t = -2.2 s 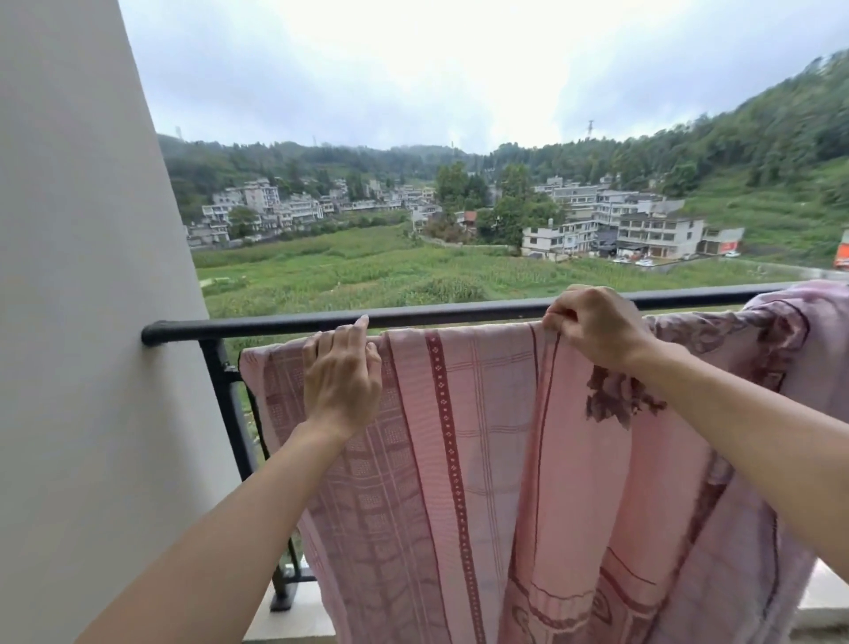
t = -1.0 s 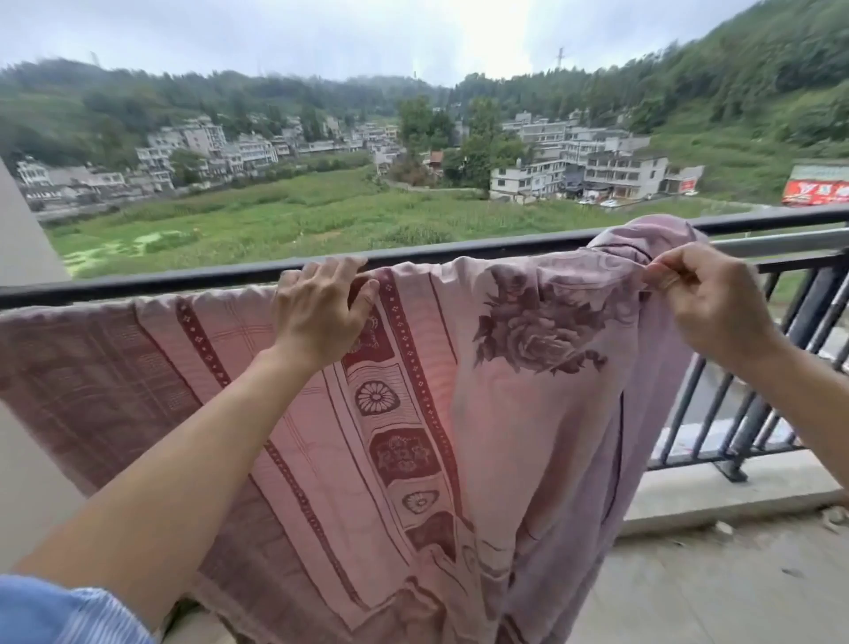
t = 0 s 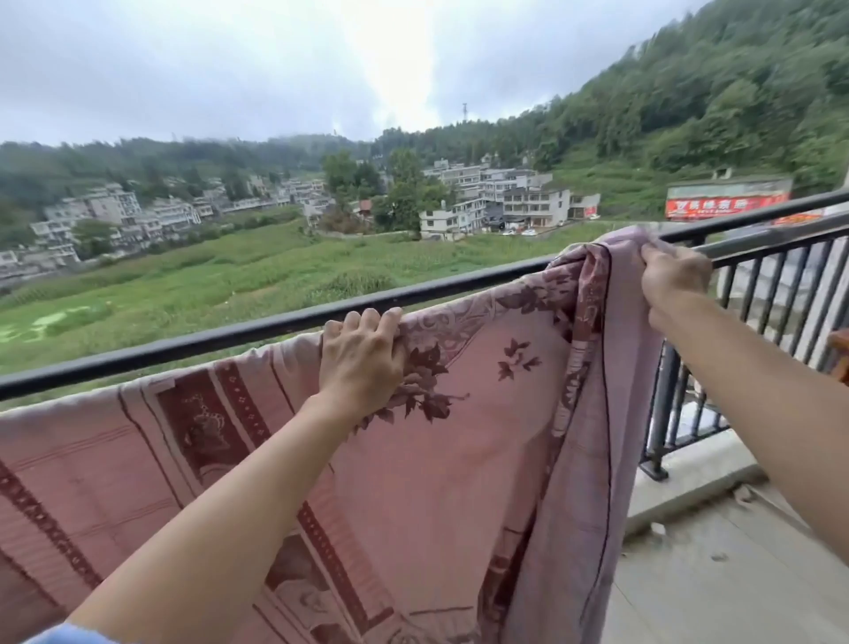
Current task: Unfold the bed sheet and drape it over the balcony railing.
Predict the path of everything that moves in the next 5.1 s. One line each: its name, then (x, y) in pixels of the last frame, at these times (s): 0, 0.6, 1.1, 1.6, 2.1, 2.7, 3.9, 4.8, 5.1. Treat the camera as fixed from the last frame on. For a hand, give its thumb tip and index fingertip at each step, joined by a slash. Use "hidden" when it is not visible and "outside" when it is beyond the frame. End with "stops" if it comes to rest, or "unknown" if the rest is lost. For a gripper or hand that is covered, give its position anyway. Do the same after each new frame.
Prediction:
pink floral bed sheet: (378, 478) (418, 441) (453, 470) (432, 498) (341, 529) (395, 480) (545, 447) (475, 458) (451, 487)
left hand: (403, 336)/(395, 312) (449, 307)/(449, 304) (513, 329)/(514, 331) (228, 421)/(205, 396) (146, 383)/(134, 383) (464, 309)/(457, 302) (541, 320)/(527, 281) (426, 315)/(410, 319) (305, 355)/(280, 342)
right hand: (638, 241)/(633, 244) (512, 282)/(515, 287) (587, 291)/(585, 292) (405, 321)/(399, 307) (435, 342)/(432, 338) (625, 292)/(662, 269) (647, 275)/(632, 261) (600, 269)/(597, 270) (453, 313)/(453, 291)

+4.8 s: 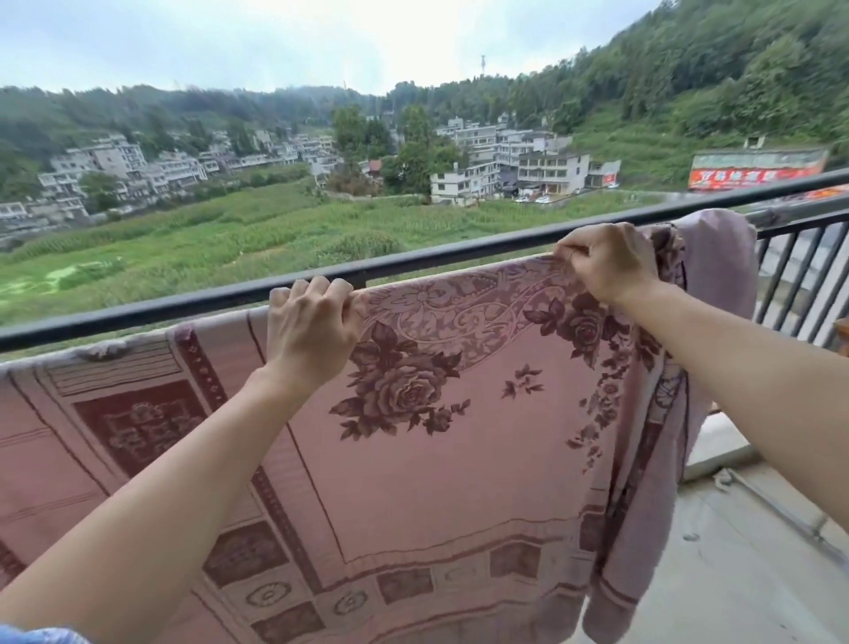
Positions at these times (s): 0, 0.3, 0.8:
pink floral bed sheet: (405, 445) (371, 475) (292, 522)
left hand: (358, 294)/(345, 298) (222, 333)/(200, 318) outside
right hand: (557, 250)/(555, 251) (383, 295)/(390, 269) (317, 346)/(334, 298)

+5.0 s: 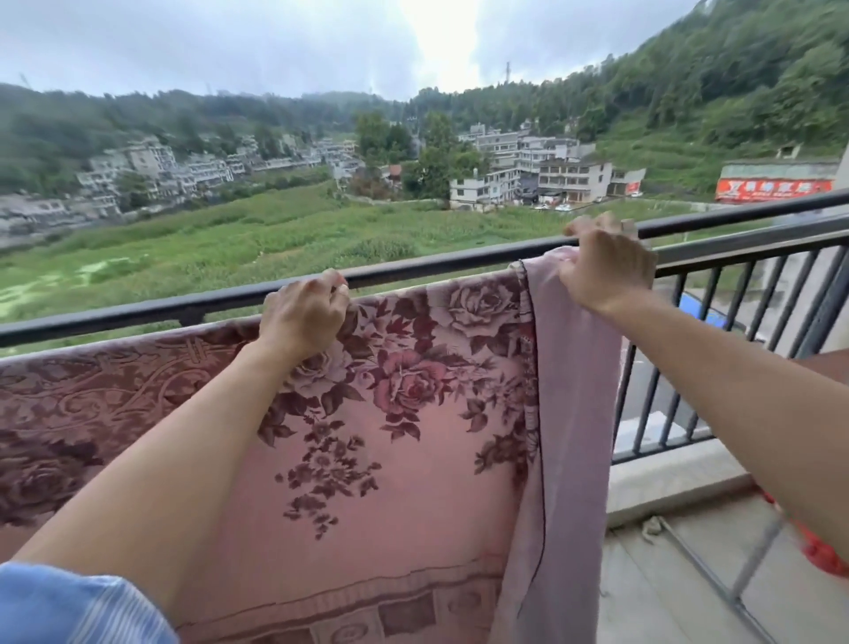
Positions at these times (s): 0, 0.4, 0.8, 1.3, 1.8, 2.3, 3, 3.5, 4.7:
pink floral bed sheet: (332, 465) (329, 471) (332, 459) (410, 440) (498, 443) (497, 414) (529, 401) (591, 390) (748, 379)
left hand: (342, 280)/(343, 281) (347, 283)/(343, 293) (356, 281)/(347, 296) (437, 286)/(422, 291) (530, 267)/(516, 281) (528, 263)/(507, 261) (593, 253)/(569, 260) (683, 250)/(657, 248) (792, 220)/(761, 212)
right hand: (569, 254)/(569, 236) (517, 280)/(507, 273) (563, 315)/(592, 311) (628, 188)/(649, 207) (627, 287)/(657, 251) (766, 223)/(753, 227) (738, 238)/(750, 236) outside/(842, 224) outside

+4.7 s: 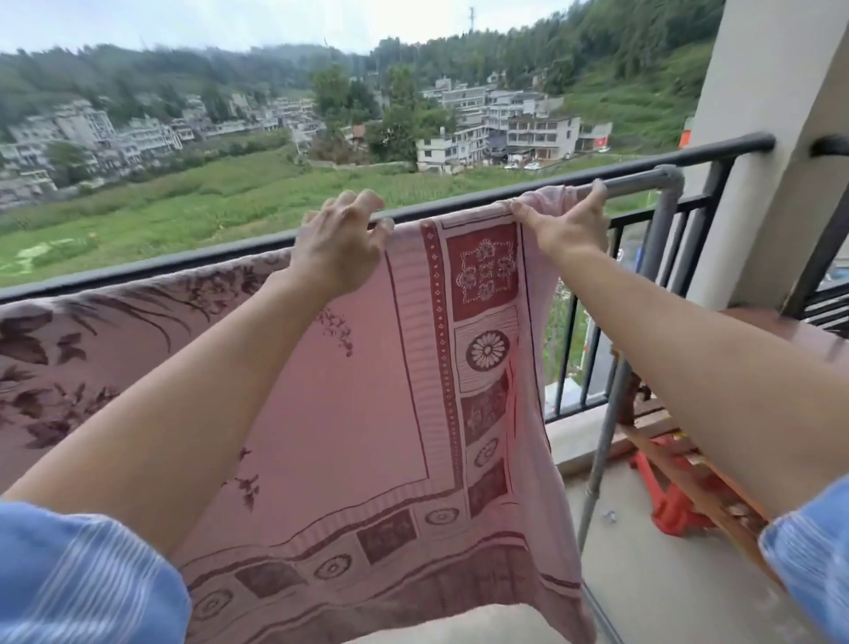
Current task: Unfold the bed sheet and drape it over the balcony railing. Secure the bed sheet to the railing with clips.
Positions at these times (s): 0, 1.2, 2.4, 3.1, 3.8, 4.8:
pink floral bed sheet: (325, 425) (440, 344) (537, 342) (538, 333) (771, 276) (771, 276)
left hand: (389, 214)/(381, 202) (481, 180)/(473, 187) (631, 168)/(598, 194) (637, 165)/(601, 185) (777, 125)/(764, 119) (803, 381)/(789, 384)
right hand: (514, 200)/(583, 187) (682, 178)/(679, 189) (673, 197)/(665, 211) (695, 183)/(714, 178) (738, 220)/(733, 216) outside

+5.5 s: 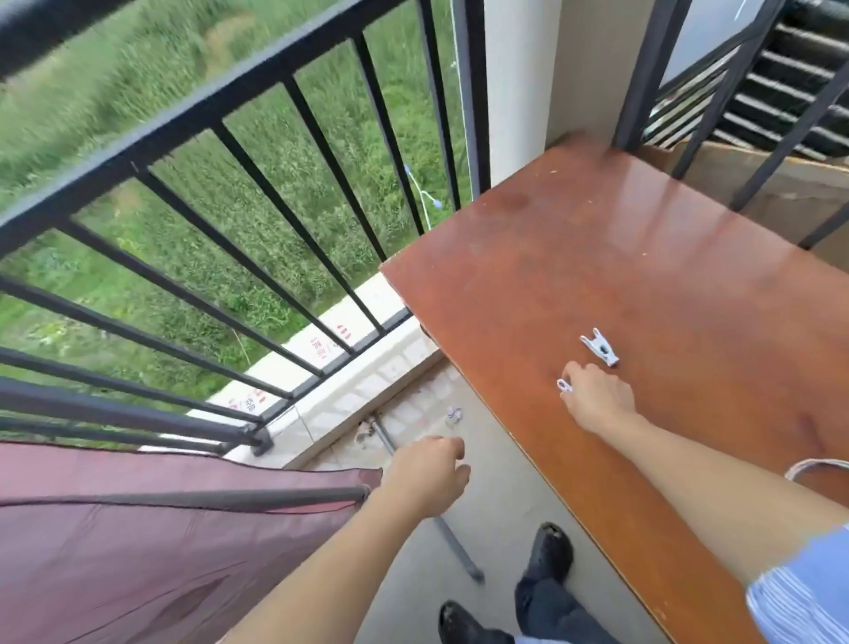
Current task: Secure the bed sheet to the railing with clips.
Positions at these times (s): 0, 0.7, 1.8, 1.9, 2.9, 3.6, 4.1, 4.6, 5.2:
pink floral bed sheet: (146, 544) (146, 544) hidden hidden hidden hidden hidden hidden outside
pale gray plastic clip: (564, 385) (221, 362) outside outside outside outside stops
pale gray plastic clip: (600, 348) (600, 348) (600, 348) (600, 348) (600, 348) (600, 348) (600, 348) (597, 346) (501, 379)
left hand: (463, 461)/(457, 450) outside outside unknown
right hand: (564, 387)/(570, 377) (206, 375)/(235, 367) outside outside outside (97, 334)/(119, 272) (640, 390)/(651, 384) (612, 367)/(614, 352) (503, 385)/(505, 383)

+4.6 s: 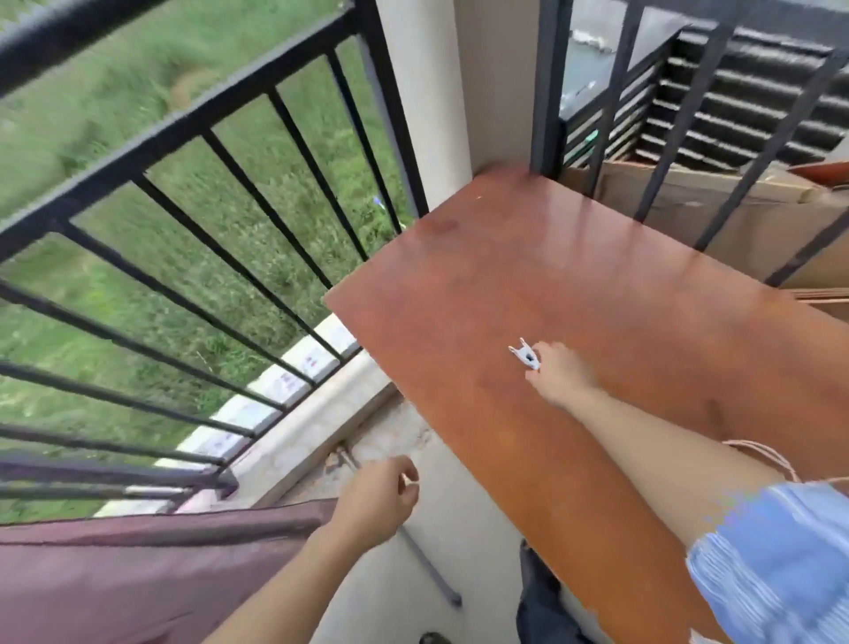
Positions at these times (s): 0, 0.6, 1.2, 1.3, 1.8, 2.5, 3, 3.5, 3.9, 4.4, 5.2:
pink floral bed sheet: (126, 571) outside outside outside outside outside outside outside outside outside (60, 583)
pale gray plastic clip: (525, 355) (432, 396) (261, 538) (258, 547) (249, 505) (231, 504) (318, 495) (328, 474) (282, 471) (222, 513) (227, 526)
left hand: (413, 481)/(418, 477) (278, 518)/(256, 528) (81, 534)/(104, 526) (81, 533)/(94, 547) (73, 506)/(96, 516) (149, 504)/(161, 493) (183, 508)/(194, 491) (190, 505)/(203, 494) (192, 502)/(208, 502) (214, 497)/(219, 496) (349, 454)/(353, 457)
right hand: (531, 373)/(535, 358) (432, 400)/(436, 398) (247, 551)/(250, 544) (247, 555)/(246, 552) (227, 539)/(238, 503) (210, 524)/(225, 519) (318, 483)/(324, 501) (338, 486)/(339, 483) (299, 480)/(306, 469) (246, 516)/(252, 503) (442, 487)/(447, 460)

